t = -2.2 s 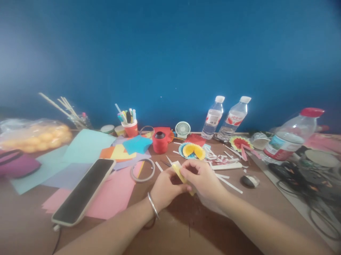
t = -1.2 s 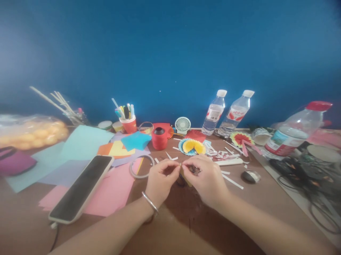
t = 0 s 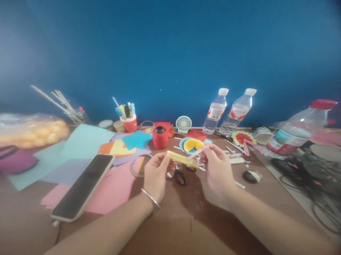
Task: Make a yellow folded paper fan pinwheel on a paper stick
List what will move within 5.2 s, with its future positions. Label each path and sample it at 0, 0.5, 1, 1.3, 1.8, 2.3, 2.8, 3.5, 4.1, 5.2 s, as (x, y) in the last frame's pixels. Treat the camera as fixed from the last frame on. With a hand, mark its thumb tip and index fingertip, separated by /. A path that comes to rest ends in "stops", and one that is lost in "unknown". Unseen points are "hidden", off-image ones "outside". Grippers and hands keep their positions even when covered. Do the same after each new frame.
yellow folded paper strip: (182, 159) (181, 169) (185, 186) (184, 186) (184, 174) (184, 165) (184, 160) (190, 193) (190, 193) (194, 191)
white tape backing strip: (196, 153) (203, 144) hidden hidden hidden hidden hidden hidden hidden hidden
left hand: (169, 157)/(170, 157) (171, 156)/(171, 157) (182, 166)/(181, 166) (181, 165)/(181, 167) (175, 160)/(175, 159) (175, 162)/(170, 157) (174, 161)/(170, 157) (169, 165)/(171, 165) (180, 198)/(182, 203) (175, 207)/(181, 209)
right hand: (204, 149)/(205, 153) (207, 144)/(204, 142) (187, 164)/(183, 164) (190, 166)/(182, 166) (189, 160)/(187, 160) (191, 164)/(188, 158) (194, 164)/(190, 165) (200, 193)/(198, 196) (197, 193)/(200, 199) (210, 190)/(210, 197)

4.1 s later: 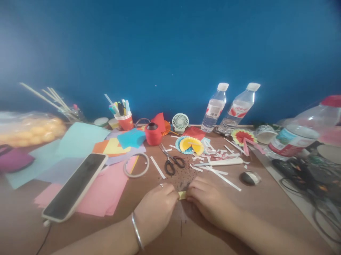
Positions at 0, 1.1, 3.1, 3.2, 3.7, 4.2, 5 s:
left hand: (172, 201)/(174, 205) (167, 209)/(173, 211) (176, 198)/(178, 199) (176, 199)/(178, 200) (159, 208)/(168, 207) (165, 207)/(168, 209) (151, 186)/(156, 184)
right hand: (190, 196)/(192, 202) (204, 192)/(203, 200) (192, 196)/(188, 195) (191, 197)/(187, 195) (200, 191)/(207, 199) (201, 196)/(195, 196) (193, 189)/(192, 195)

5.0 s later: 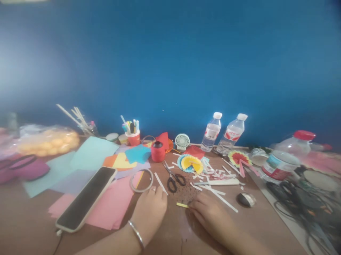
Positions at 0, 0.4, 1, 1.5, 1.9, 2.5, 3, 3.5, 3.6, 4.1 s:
yellow folded paper strip: (186, 206) (189, 205) (187, 220) stops
roll of double-sided tape: (141, 180) (143, 179) (165, 179) (158, 178) (168, 197) (162, 196) (146, 182) stops
short piece of white tape: hidden hidden hidden hidden (169, 192) (169, 188) (183, 174) (163, 188) (162, 188) (168, 183)
left hand: (156, 201)/(161, 200) (143, 187)/(144, 191) (162, 204)/(165, 202) (165, 195)/(167, 194) (164, 191)/(169, 203) (165, 196)/(171, 201) (155, 189)/(157, 184) (163, 187)/(163, 193) (160, 185)/(160, 191) (162, 189)/(167, 185)
right hand: (194, 207)/(194, 213) (196, 202)/(196, 208) (190, 204)/(183, 190) (173, 189)/(171, 190) (177, 184)/(179, 180) (172, 194)/(170, 198) (189, 183)/(185, 168) (172, 206)/(169, 185) (175, 196)/(173, 180) (173, 189)/(173, 186)

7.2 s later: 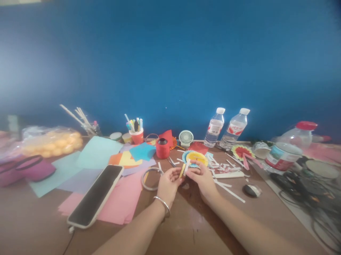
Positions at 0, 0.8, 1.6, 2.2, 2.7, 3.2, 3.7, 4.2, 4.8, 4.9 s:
yellow folded paper strip: (182, 171) (178, 182) (178, 183) (183, 177) (184, 179) (181, 187) (180, 188) (185, 179) stops
short piece of white tape: (187, 167) (183, 168) (183, 168) (185, 174) (185, 174) (186, 175) (187, 170) (188, 173) (190, 169) (189, 168)
left hand: (185, 179)/(182, 170) (181, 178)/(182, 169) (182, 175)/(181, 171) (185, 177)/(183, 175) (185, 178)/(185, 175) stops
right hand: (188, 172)/(191, 163) (186, 172)/(186, 168) (186, 173)/(186, 169) (188, 172)/(188, 173) (189, 171)/(188, 173) (188, 172)/(188, 173) (186, 174)/(193, 164) (190, 170)/(194, 161) (190, 167)/(192, 174) (191, 166)/(191, 166)

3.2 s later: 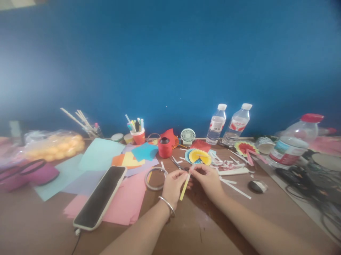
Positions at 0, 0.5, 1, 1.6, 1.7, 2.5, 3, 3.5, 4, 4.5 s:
yellow folded paper strip: (185, 186) (185, 186) (189, 177) (188, 177) (189, 178) (187, 174) stops
short piece of white tape: (190, 173) (191, 169) (192, 171) (194, 167) (193, 167) (186, 164) stops
right hand: (192, 170)/(192, 171) (190, 173)/(197, 162) (194, 168)/(197, 159) (194, 165)/(196, 172) (195, 164)/(194, 165) (193, 175)/(188, 175) (192, 177)/(189, 178) (193, 175)/(190, 177) (193, 173)/(192, 175) (193, 174)/(189, 175)

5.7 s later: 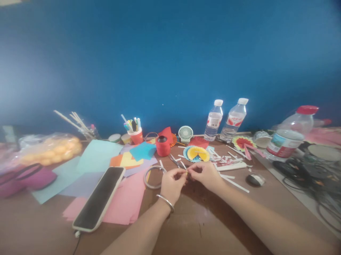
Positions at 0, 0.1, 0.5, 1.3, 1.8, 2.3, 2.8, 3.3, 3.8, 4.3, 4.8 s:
short piece of white tape: (184, 166) (184, 166) (186, 164) (183, 166) (184, 165) (211, 145) hidden hidden hidden hidden hidden
left hand: (187, 174)/(189, 173) (187, 174)/(188, 172) (187, 174)/(188, 173) (186, 175)/(189, 175) (186, 175)/(188, 173) (185, 174)/(186, 167) (187, 173)/(188, 166) stops
right hand: (191, 171)/(188, 173) (190, 172)/(187, 172) (192, 170)/(189, 172) (191, 173)/(189, 175) (191, 172)/(189, 174) (217, 145)/(216, 146) (196, 157)/(191, 162) (197, 158)/(194, 160) (198, 156)/(195, 161) (197, 158)/(196, 160) (196, 159)/(196, 160)

